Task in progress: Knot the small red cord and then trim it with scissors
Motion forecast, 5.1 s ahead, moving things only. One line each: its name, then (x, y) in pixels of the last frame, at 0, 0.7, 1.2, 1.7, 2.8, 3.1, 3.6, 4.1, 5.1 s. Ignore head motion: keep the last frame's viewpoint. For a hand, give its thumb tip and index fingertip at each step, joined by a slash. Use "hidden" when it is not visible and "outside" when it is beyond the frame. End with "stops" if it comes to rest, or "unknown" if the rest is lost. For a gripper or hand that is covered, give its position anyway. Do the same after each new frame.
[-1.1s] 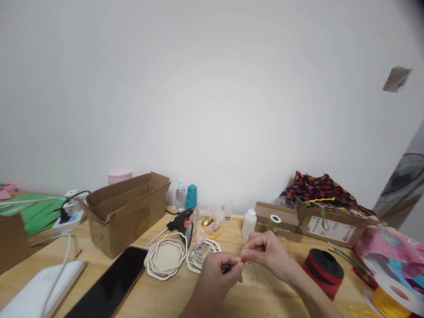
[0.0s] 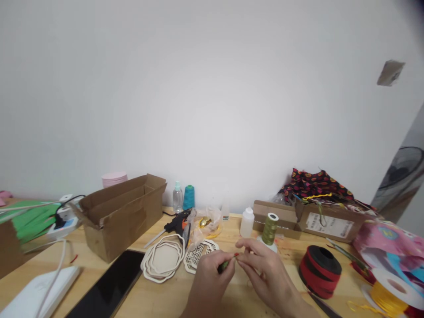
small red cord: (237, 255) (242, 264) (241, 262) (242, 259) (255, 285) (250, 273) (240, 257) (240, 254) (242, 259)
left hand: (233, 258)/(238, 269) (240, 258)/(235, 278) (240, 258)/(238, 272) (240, 262)/(241, 275) (246, 284)/(251, 293) (246, 272)/(246, 278) (238, 255)/(235, 266) (238, 253)/(240, 264) (241, 259)/(245, 269)
right hand: (245, 258)/(237, 265) (254, 270)/(242, 272) (252, 264)/(245, 269) (251, 261)/(246, 267) (254, 279)/(256, 288) (246, 267)/(244, 274) (242, 261)/(240, 270) (242, 264)/(241, 268) (249, 262)/(246, 273)

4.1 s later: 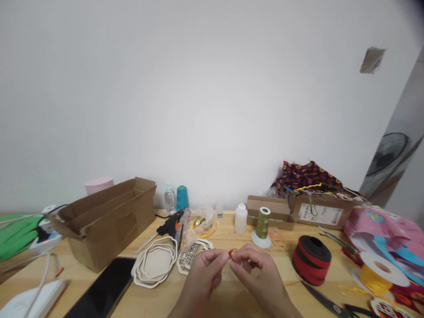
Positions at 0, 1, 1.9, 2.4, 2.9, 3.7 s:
black scissors: (340, 310) (340, 310) (340, 310) hidden hidden (259, 275)
left hand: (229, 252)/(232, 262) (232, 257)/(237, 266) (229, 253)/(231, 251) (225, 250)/(228, 249) (226, 253)/(229, 253) (227, 257)/(232, 257)
right hand: (233, 262)/(233, 266) (240, 260)/(238, 270) outside/(356, 314) unknown

